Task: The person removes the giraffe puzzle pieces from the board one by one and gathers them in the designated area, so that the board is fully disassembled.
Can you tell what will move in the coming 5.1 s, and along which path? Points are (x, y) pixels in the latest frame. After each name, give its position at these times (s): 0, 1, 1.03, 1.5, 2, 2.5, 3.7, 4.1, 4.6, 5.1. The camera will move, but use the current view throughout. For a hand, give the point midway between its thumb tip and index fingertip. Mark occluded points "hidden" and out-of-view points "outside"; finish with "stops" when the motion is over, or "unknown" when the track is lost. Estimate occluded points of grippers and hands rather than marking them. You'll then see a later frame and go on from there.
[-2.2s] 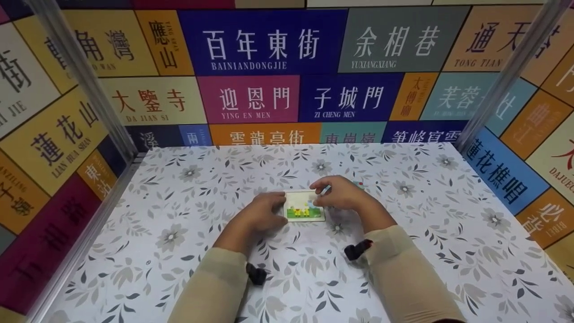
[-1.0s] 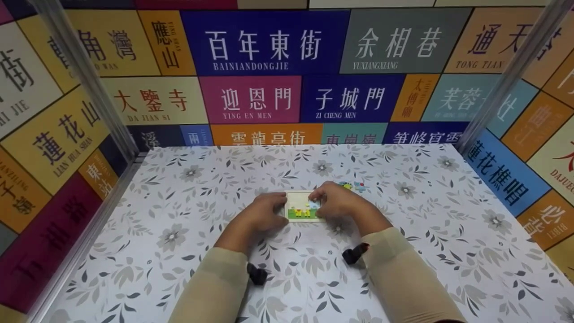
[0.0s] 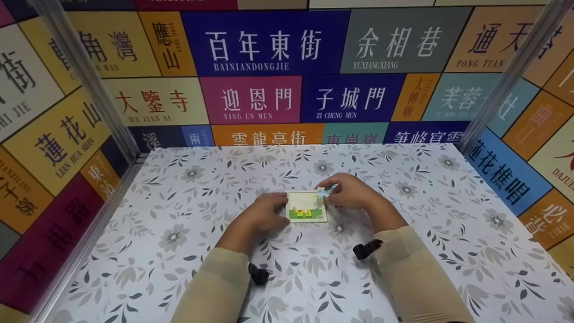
light blue puzzle piece: (324, 193) (364, 194) stops
right hand: (328, 189) (371, 189) (371, 189) (369, 190) (363, 185) (328, 184) (302, 208) stops

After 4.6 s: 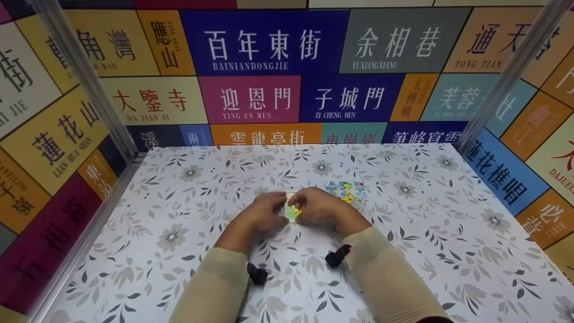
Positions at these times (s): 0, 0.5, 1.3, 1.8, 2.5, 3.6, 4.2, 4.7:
green and yellow corner puzzle piece: (294, 212) (295, 212) (294, 212) (299, 211) (334, 203) (334, 210) stops
right hand: (300, 209) (301, 209) (302, 208) (308, 204) (343, 196) (333, 200) (306, 203) (308, 211)

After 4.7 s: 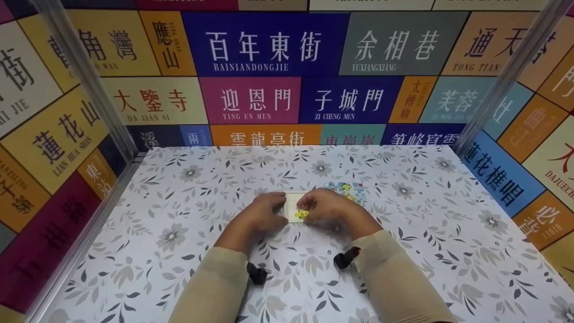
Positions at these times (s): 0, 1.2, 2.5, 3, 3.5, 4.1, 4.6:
yellow giraffe legs puzzle piece: (302, 214) (303, 214) (348, 197) (349, 204) (348, 207) (347, 209) hidden
right hand: (307, 211) (309, 213) (353, 192) (355, 200) (355, 203) (355, 202) (333, 198)

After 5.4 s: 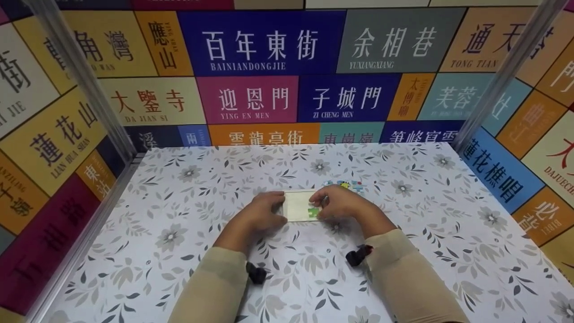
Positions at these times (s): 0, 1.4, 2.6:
green corner puzzle piece: (314, 212) (314, 212) (363, 202)
right hand: (320, 206) (321, 208) (370, 196)

